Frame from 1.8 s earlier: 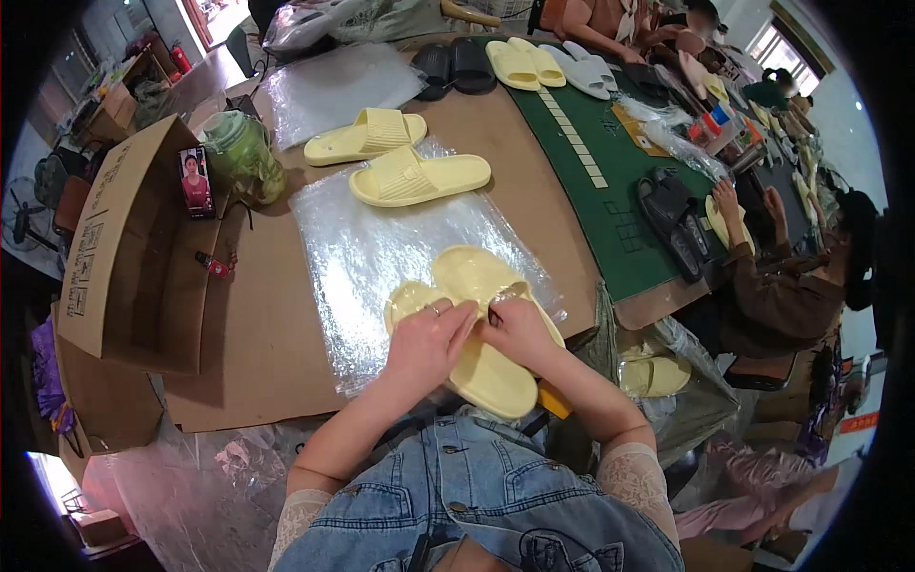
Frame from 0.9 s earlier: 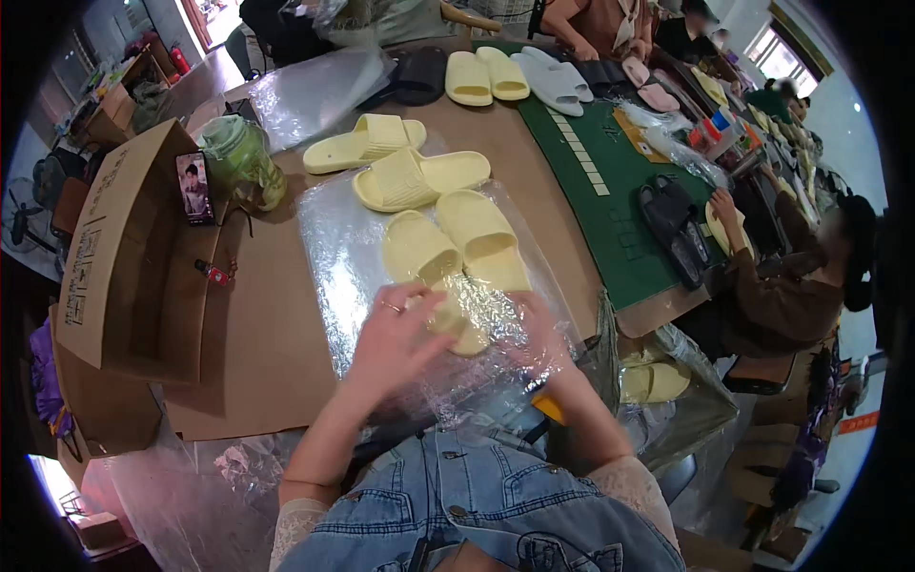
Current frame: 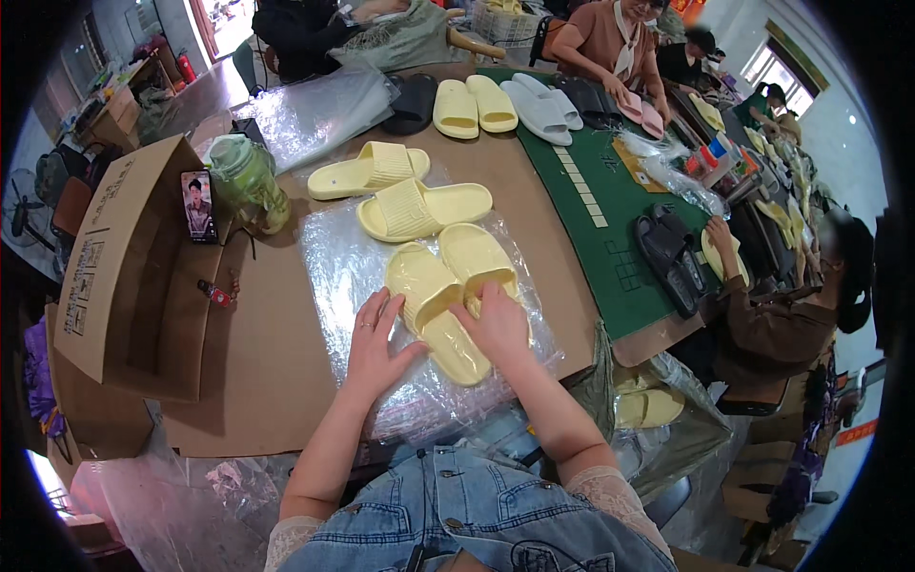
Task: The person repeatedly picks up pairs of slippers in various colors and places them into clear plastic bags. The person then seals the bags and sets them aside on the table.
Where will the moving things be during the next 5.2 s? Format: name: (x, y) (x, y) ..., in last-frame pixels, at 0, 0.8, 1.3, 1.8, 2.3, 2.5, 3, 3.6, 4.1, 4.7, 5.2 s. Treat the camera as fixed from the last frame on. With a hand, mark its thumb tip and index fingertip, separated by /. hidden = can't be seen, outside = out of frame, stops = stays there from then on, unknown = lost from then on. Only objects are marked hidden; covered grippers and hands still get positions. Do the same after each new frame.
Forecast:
pair of yellow slippers: (457, 293) (501, 311) (513, 313) (686, 434) hidden hidden hidden hidden hidden hidden hidden
clear plastic bag: (460, 312) (504, 328) (518, 332) (687, 455) hidden hidden hidden hidden hidden hidden hidden
pair of black slippers: (669, 256) (669, 256) (669, 256) (669, 256) (669, 256) (669, 256) (669, 256) (578, 297) (602, 364) (505, 393) (457, 341)
clear plastic bag: hidden (416, 316) (416, 316) (416, 316) (416, 316) (416, 316) (416, 316) (416, 316) (427, 321) (424, 318) (438, 324)
left hand: (421, 348)/(397, 296) (414, 336)/(393, 299) (414, 341)/(399, 310) (406, 345)/(393, 313) (402, 343)/(393, 311) (400, 342)/(392, 312) (407, 344)/(396, 313) (434, 378)/(424, 327) (419, 342)/(419, 335) (456, 349)/(459, 337) (499, 401)/(508, 388)
right hand: (452, 308)/(482, 298) (504, 313)/(519, 308) (531, 314)/(539, 310) (696, 429)/(705, 430) (568, 375)/(575, 371) (556, 374)/(563, 371) (641, 379)/(647, 377) (588, 283)/(592, 269) (620, 351)/(623, 332) (510, 381)/(520, 368) (465, 340)/(476, 332)

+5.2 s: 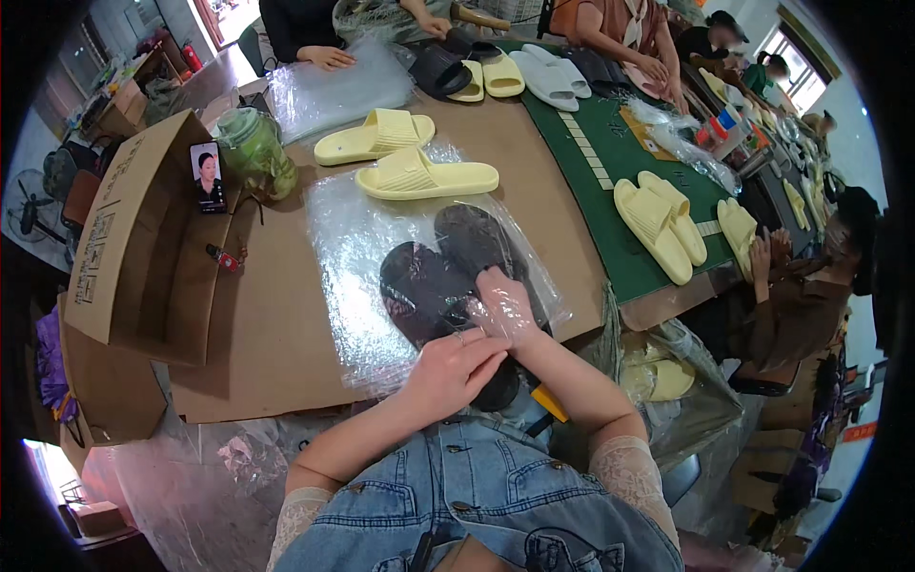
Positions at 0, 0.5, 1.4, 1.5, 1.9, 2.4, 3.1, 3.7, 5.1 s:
pair of black slippers: (457, 293) (490, 257) (449, 239) (449, 239) (446, 237) (441, 231) (465, 232) (697, 412) hidden
clear plastic bag: (440, 279) (494, 258) (457, 264) (459, 265) (454, 262) (454, 259) (474, 257) (697, 432) hidden
left hand: (501, 355)/(509, 342) (514, 415)/(536, 403) (418, 299)/(395, 251) (421, 300)/(392, 249) (419, 299)/(385, 248) (421, 300)/(385, 249) (417, 297)/(374, 245) (397, 295)/(377, 250) (403, 298)/(383, 257)
right hand: (470, 299)/(481, 291) (500, 270)/(518, 257) (552, 360)/(543, 358) (563, 323)/(557, 319) (450, 242)/(481, 233) (443, 234)/(462, 229) (478, 230)/(488, 230) (699, 412)/(703, 411) (681, 250)/(692, 241)

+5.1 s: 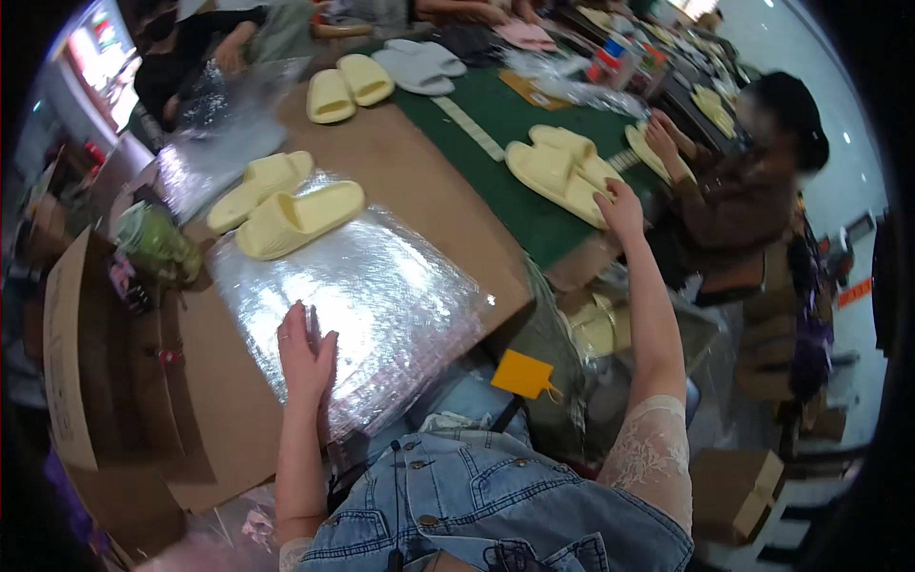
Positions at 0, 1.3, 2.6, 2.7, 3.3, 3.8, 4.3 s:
pair of yellow slippers: (563, 174) (495, 268) (372, 326) (369, 316) (345, 263) stops
clear plastic bag: (350, 307) (336, 311) (347, 321) (373, 321) (365, 289) (373, 296) (370, 285)
left hand: (330, 337)/(298, 305) (328, 328)/(327, 320) (454, 404)/(461, 384) (465, 422)/(476, 400) (417, 387)/(409, 360) (356, 337)/(341, 317) (336, 329)/(332, 324)
right hand: (597, 194)/(607, 180) (516, 264)/(514, 246) (398, 327)/(411, 322) (397, 321)/(413, 318) (360, 272)/(371, 234) (506, 351)/(508, 329) (360, 274)/(388, 246)

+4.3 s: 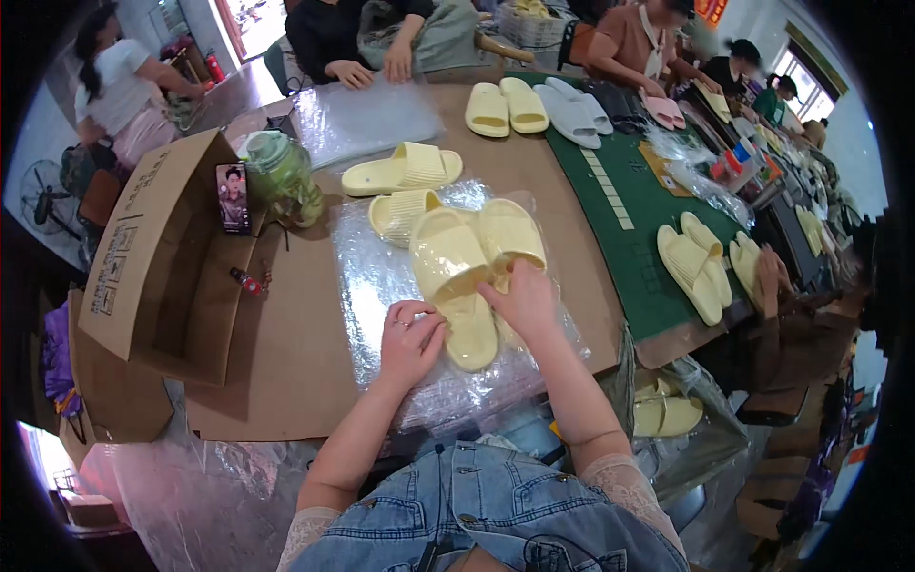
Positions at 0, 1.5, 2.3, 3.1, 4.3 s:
pair of yellow slippers: (476, 275) (722, 420) hidden hidden hidden
clear plastic bag: (483, 300) (715, 443) hidden hidden hidden
pair of yellow slippers: (695, 266) (695, 266) (695, 266) (688, 261) (640, 286)
left hand: (442, 328)/(441, 322) (434, 336)/(430, 316) (427, 332)/(425, 315) (434, 337)/(432, 321) (438, 374)/(427, 327)
right hand: (481, 287)/(514, 271) (723, 411)/(732, 413) (625, 347)/(636, 344) (692, 274)/(710, 260) (652, 286)/(655, 280)

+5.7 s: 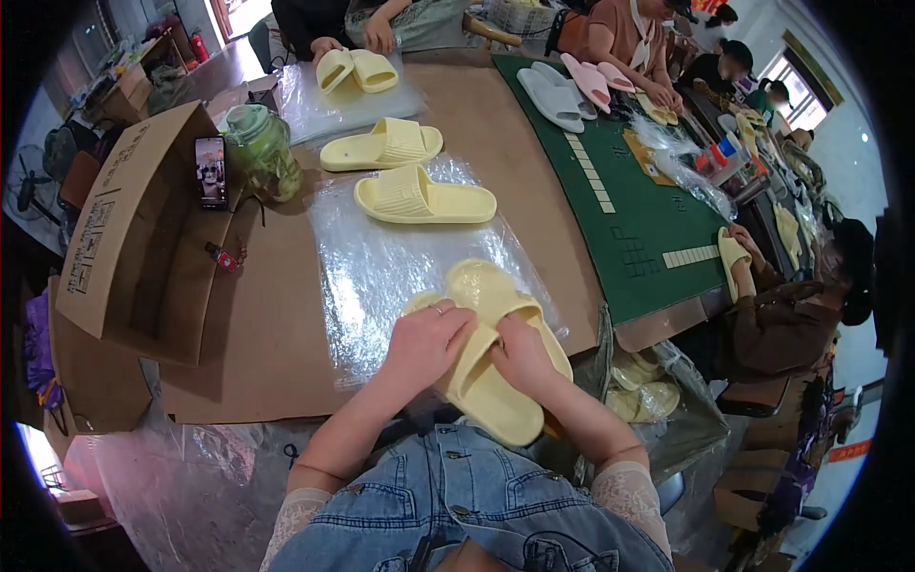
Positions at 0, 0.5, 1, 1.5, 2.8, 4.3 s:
pair of yellow slippers: (489, 347) (462, 300) (460, 261) (466, 267) (474, 274) hidden
clear plastic bag: (436, 286) (468, 314) (471, 295) (473, 294) (478, 295) hidden
left hand: (471, 328)/(471, 319) (531, 434)/(546, 419) (491, 400)/(501, 383) (425, 313)/(424, 286) (411, 317)/(416, 300) (399, 312)/(395, 282)
right hand: (493, 347)/(499, 338) (470, 304)/(477, 289) (460, 263)/(476, 243) (579, 418)/(564, 415) (478, 272)/(492, 269) (580, 424)/(579, 416)

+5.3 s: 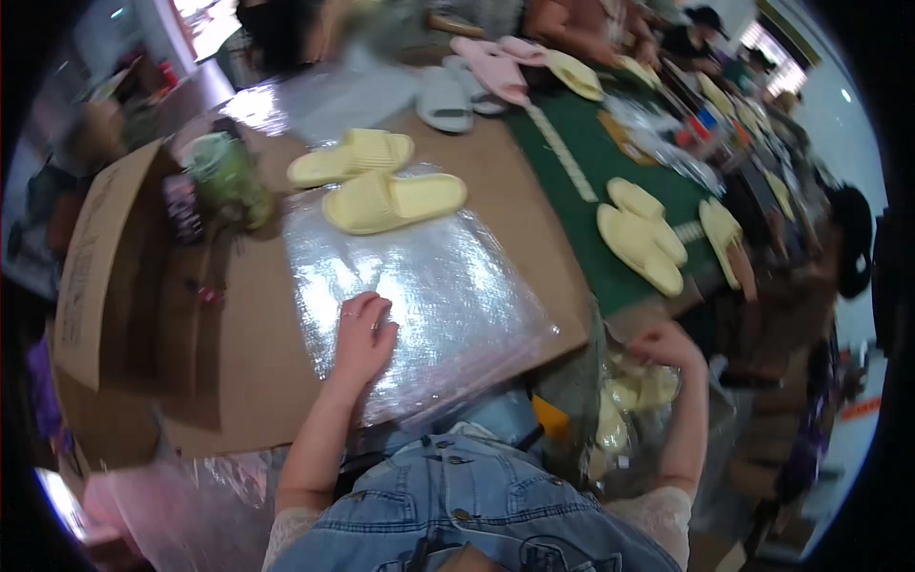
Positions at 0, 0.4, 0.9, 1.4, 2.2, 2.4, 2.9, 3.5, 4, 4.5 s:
pair of yellow slippers: (640, 235) (639, 227) (590, 266) (536, 333) (498, 361) (514, 358) (488, 400) (474, 370) (496, 368) (485, 368)
clear plastic bag: (415, 300) (415, 300) (415, 300) (403, 295) (400, 296) (401, 295) (409, 292) (405, 294) stops
left hand: (392, 327)/(388, 305) (398, 325)/(393, 305) (409, 334)/(400, 308) (428, 350)/(421, 321) (428, 357)/(431, 325) (420, 351)/(425, 327) (426, 326)/(426, 318) (435, 310)/(433, 305) (425, 320)/(424, 309) (462, 330)/(458, 319)
right hand: (635, 348)/(633, 352) (647, 233)/(650, 224) (596, 264)/(606, 269) (554, 327)/(550, 315) (522, 365)/(522, 349) (534, 359)/(534, 344) (501, 400)/(493, 379) (497, 369)/(508, 364) (516, 366)/(529, 366) (499, 365)/(512, 364)

